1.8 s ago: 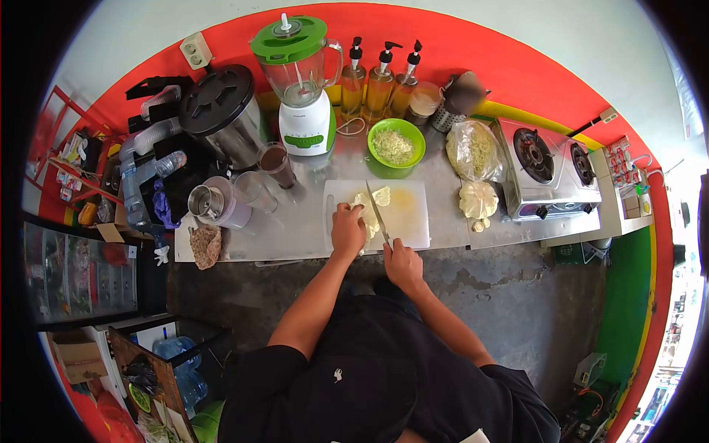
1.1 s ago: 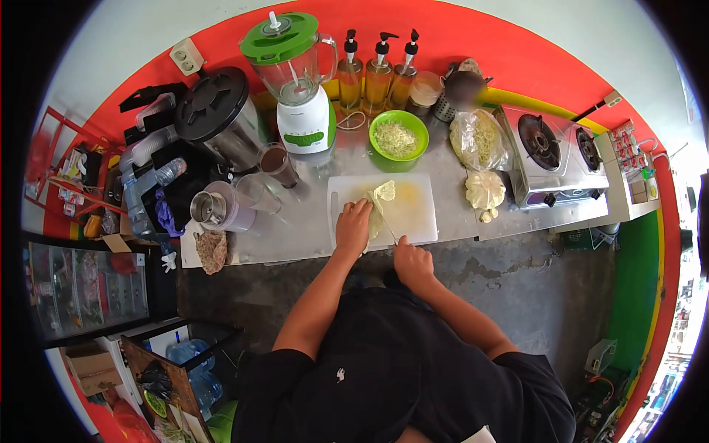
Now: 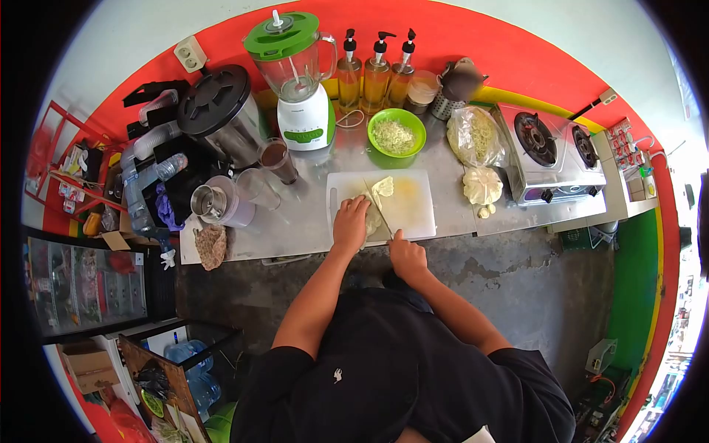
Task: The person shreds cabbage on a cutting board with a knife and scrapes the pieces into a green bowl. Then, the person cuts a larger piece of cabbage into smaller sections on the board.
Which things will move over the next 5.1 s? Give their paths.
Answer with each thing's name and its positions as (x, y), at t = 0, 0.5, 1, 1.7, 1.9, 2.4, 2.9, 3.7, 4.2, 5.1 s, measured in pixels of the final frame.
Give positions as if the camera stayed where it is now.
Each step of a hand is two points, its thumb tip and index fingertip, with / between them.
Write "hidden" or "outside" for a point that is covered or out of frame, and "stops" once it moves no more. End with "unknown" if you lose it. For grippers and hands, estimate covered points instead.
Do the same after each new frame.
kitchen knife: (381, 215) (375, 211) (379, 222) (370, 198) (370, 211) (374, 216) (365, 194) (368, 207) stops
left hand: (363, 214)/(367, 200) (363, 214)/(364, 200) (364, 213)/(365, 200) (367, 221)/(362, 206) (368, 219)/(361, 204) (367, 219)/(361, 205) (366, 215)/(360, 201) (361, 216)/(358, 201) (362, 218)/(356, 203) (356, 225)/(354, 209)
right hand: (389, 241)/(401, 240) (382, 235)/(394, 234) (384, 247)/(395, 246) (380, 225)/(389, 222) (380, 237)/(390, 235) (381, 240)/(393, 238) (375, 219)/(386, 217) (374, 226)/(380, 220) (376, 239)/(387, 236) (377, 235)/(385, 229)

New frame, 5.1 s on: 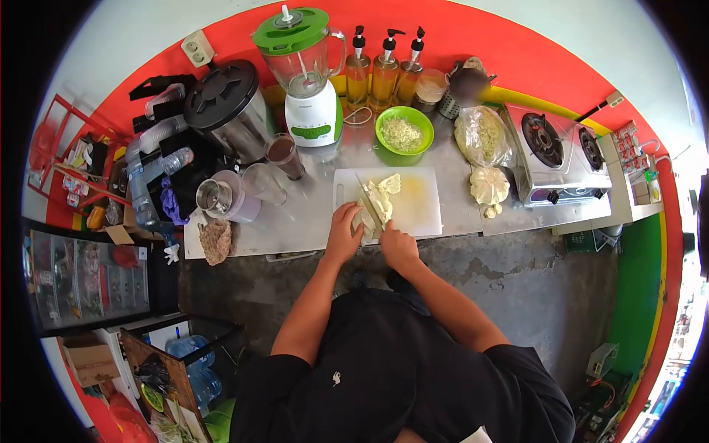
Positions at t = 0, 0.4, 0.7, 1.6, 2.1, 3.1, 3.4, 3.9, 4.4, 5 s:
kitchen knife: (372, 207) (371, 207) (372, 219) (377, 204) (377, 212) (364, 207) (369, 219) (360, 203) (372, 212) (401, 201)
left hand: (362, 222)/(360, 206) (365, 219)/(363, 208) (364, 217)/(362, 205) (362, 221)/(361, 208) (364, 218)/(360, 209) (364, 217)/(357, 210) (364, 216)/(358, 209) (362, 216)/(357, 211) (355, 218)/(354, 209) (347, 221)/(343, 210)
right hand: (383, 232)/(392, 227) (381, 239)/(393, 234) (382, 244)/(392, 239) (383, 234)/(394, 229) (380, 243)/(389, 239) (375, 236)/(386, 232) (380, 245)/(388, 240) (373, 233)/(377, 226) (385, 241)/(394, 237) (401, 225)/(412, 226)

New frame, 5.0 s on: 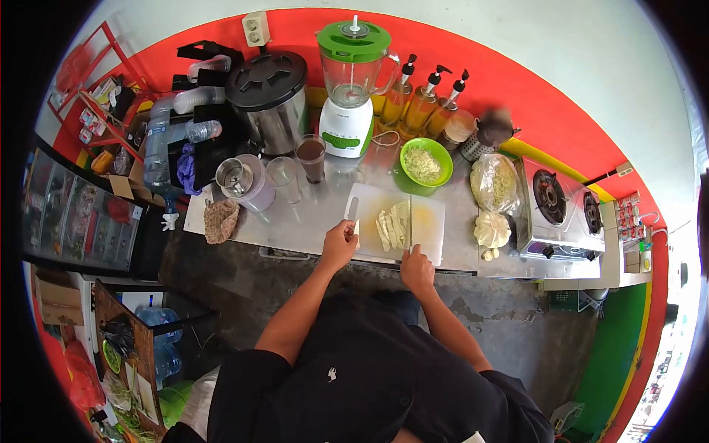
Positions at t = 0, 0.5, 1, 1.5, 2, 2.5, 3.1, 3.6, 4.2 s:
kitchen knife: (410, 227) (379, 218) (413, 231) (405, 230) stops
large cabbage piece: (389, 229) (367, 225) (365, 219) stops
small cabbage wedge: (401, 210) (371, 204) stops
thin cabbage strip: (357, 228) (350, 239) (395, 221) (402, 230) (400, 227) (400, 226) (401, 231) stops
left hand: (356, 233)/(354, 223) (350, 236)/(345, 226) (397, 227)/(396, 226) (399, 224)/(396, 220) (396, 221)/(395, 222) (397, 222)/(395, 223) (398, 226)/(397, 226) (394, 234)/(392, 228) (393, 233)/(391, 228)
right hand: (405, 249)/(415, 252) (376, 242)/(387, 242) (411, 254)/(419, 255) (406, 257)/(415, 257) (410, 258)/(420, 256) (405, 260)/(411, 261) stops

